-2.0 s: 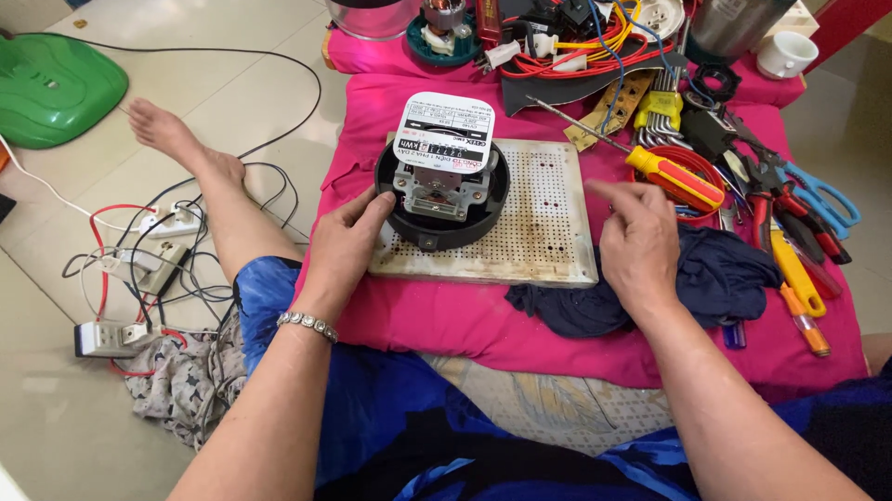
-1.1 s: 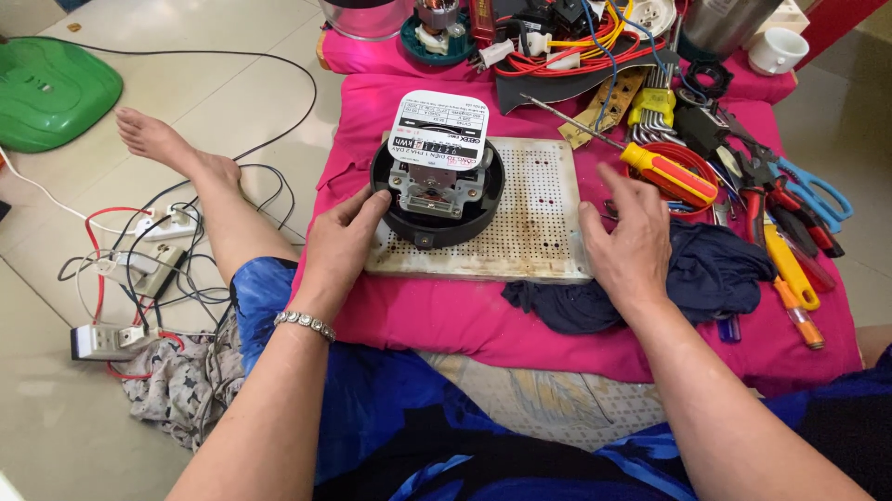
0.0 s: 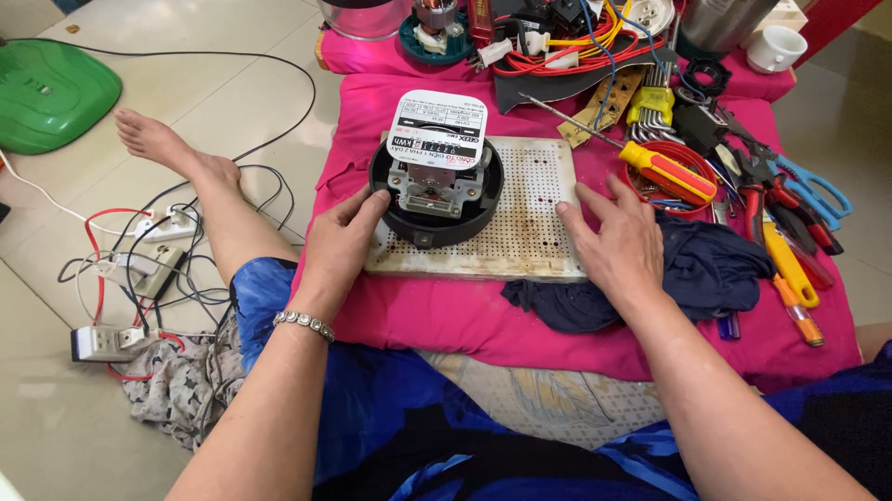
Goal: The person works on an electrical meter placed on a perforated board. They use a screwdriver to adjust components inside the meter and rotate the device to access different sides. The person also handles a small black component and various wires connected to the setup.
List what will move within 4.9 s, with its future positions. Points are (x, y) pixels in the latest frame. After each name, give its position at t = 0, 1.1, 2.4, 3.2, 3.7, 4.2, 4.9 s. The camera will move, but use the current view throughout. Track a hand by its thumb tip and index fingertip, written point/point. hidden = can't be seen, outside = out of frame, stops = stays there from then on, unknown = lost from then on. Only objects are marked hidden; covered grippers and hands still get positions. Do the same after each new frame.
black electric meter with white faceplate: (436, 174) (438, 182) (430, 185) (431, 183) (455, 188) (473, 176) (461, 177)
left hand: (391, 200)/(381, 189) (393, 205)/(380, 197) (376, 188)/(363, 197) (393, 222)/(393, 237) (386, 176)/(375, 191) (394, 173)/(376, 174) (394, 180)/(395, 169)
right hand: (560, 209)/(578, 193) (584, 198)/(599, 169) (566, 181)/(559, 168) (481, 133)/(479, 128) (539, 213)/(542, 212) (551, 179)/(559, 166) (544, 209)/(545, 208)

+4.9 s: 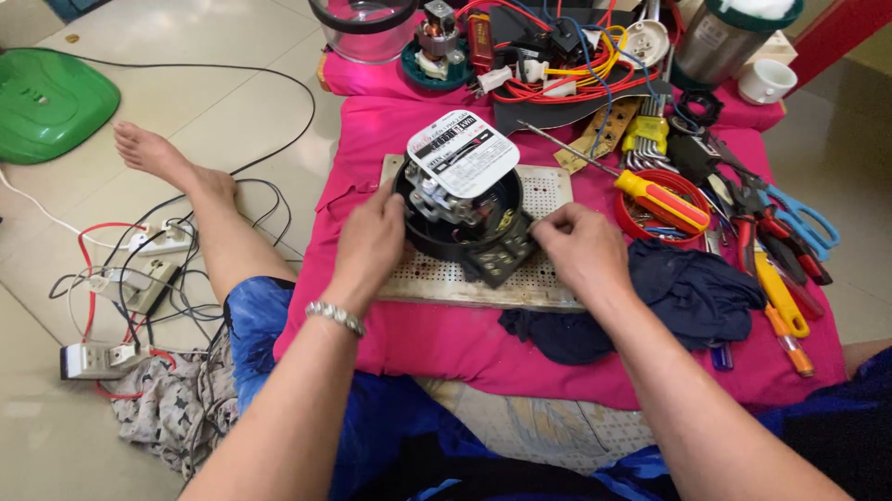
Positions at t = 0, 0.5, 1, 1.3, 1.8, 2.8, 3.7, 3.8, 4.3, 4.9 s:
black electric meter with white faceplate: (461, 198) (449, 204) (448, 202) (445, 206) stops
left hand: (396, 199)/(396, 187) (392, 207)/(392, 210) (389, 194)/(388, 185) (367, 203)/(370, 198) (397, 203)/(390, 188) (392, 211)/(384, 188) stops
right hand: (543, 231)/(543, 229) (507, 252)/(511, 258) (495, 266)/(493, 270) (493, 271)/(490, 268) (480, 291)/(492, 260) (485, 300)/(485, 260) (508, 285)/(504, 253) (509, 284)/(505, 253) (543, 253)/(530, 224) (533, 251)/(526, 224)

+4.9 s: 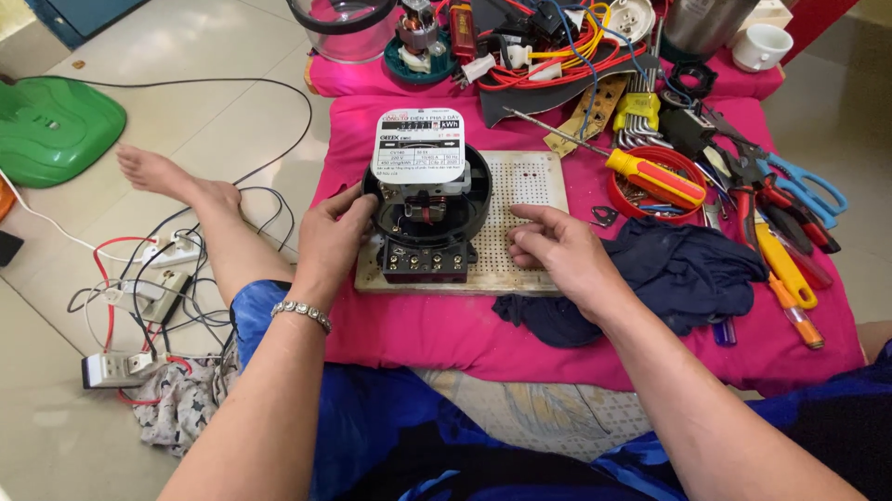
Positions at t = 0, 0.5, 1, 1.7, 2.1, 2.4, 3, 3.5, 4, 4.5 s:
black electric meter with white faceplate: (425, 195) (423, 196) (421, 218) (420, 213) (420, 217) (417, 221) (424, 219) (412, 215) stops
left hand: (375, 205)/(366, 188) (367, 201)/(372, 181) (368, 198)/(368, 189) (361, 194)/(364, 186) (360, 201)/(362, 194) (358, 206)/(361, 199) (371, 202)/(371, 195) (357, 194)/(359, 188) (354, 207)/(367, 215) (356, 195)/(356, 186)
right hand: (517, 236)/(511, 210) (474, 232)/(496, 198) (466, 228)/(491, 219) (473, 223)/(481, 196) (473, 228)/(478, 200) (471, 229)/(474, 204) (476, 232)/(477, 197) (465, 231)/(469, 189) stops

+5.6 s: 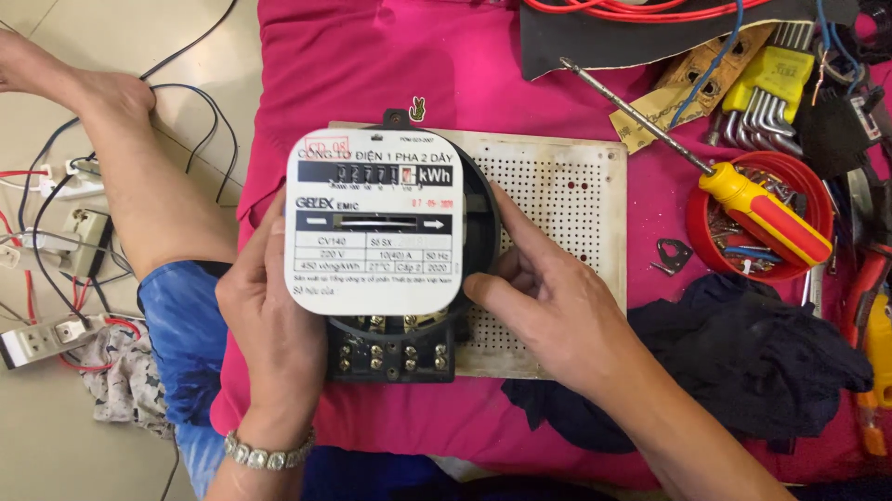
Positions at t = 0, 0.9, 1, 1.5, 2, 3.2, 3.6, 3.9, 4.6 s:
black electric meter with white faceplate: (389, 246) (395, 253) (395, 253) (395, 252) (392, 254) (392, 255) (393, 265) (397, 270) (398, 247)
left hand: (283, 227)/(294, 186) (294, 228)/(302, 186) (292, 227)/(300, 187) (291, 227)/(299, 183) (287, 231)/(298, 188) (288, 232)/(296, 191) (283, 249)/(294, 202) (278, 254)/(311, 226) (282, 302)/(297, 249)
right hand: (478, 294)/(483, 190) (480, 299)/(490, 196) (473, 294)/(489, 192) (474, 291)/(488, 186) (477, 290)/(495, 193) (480, 295)/(499, 193) (470, 307)/(504, 211) (469, 327)/(508, 219) (487, 300)/(519, 201)

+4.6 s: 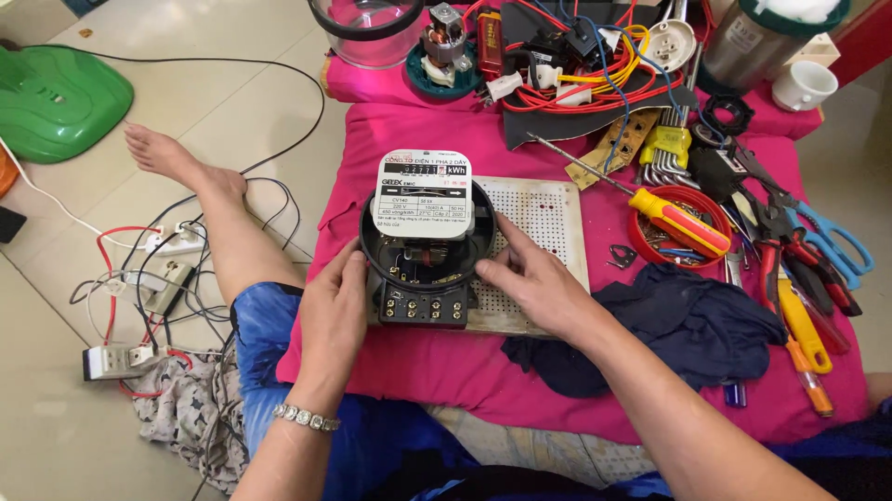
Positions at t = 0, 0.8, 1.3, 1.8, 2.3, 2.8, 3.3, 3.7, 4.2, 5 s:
left hand: (357, 259)/(364, 239) (365, 299)/(371, 288) (375, 311)/(377, 291) (368, 326)/(374, 290) (378, 311)/(376, 285) (378, 305)/(376, 283) (379, 305)/(376, 283) (377, 306)/(376, 285) (373, 308)/(376, 284) (380, 302)/(377, 283)
right hand: (481, 268)/(499, 220) (493, 298)/(507, 259) (474, 327)/(479, 299) (475, 320)/(475, 296) (483, 318)/(483, 287) (479, 314)/(482, 289) (481, 309)/(479, 294) (483, 310)/(482, 299) (484, 312)/(485, 299) (485, 312)/(487, 305)

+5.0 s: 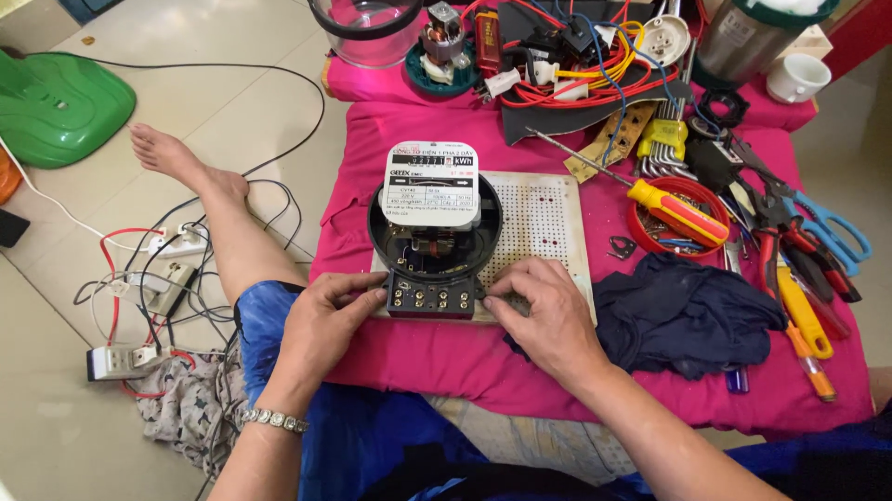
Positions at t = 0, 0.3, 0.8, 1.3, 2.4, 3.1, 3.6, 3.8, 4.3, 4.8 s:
left hand: (384, 297)/(382, 279) (384, 300)/(383, 281) (372, 285)/(376, 280) (417, 279)/(356, 216) (447, 324)/(371, 237) (442, 324)/(371, 225) (444, 319)/(379, 226) (443, 319)/(379, 225) (443, 321)/(379, 227) (385, 256)/(362, 216)
right hand: (489, 303)/(491, 296) (488, 303)/(488, 293) (526, 275)/(521, 250) (537, 263)/(536, 231) (508, 283)/(513, 244) (503, 284)/(508, 256) stops

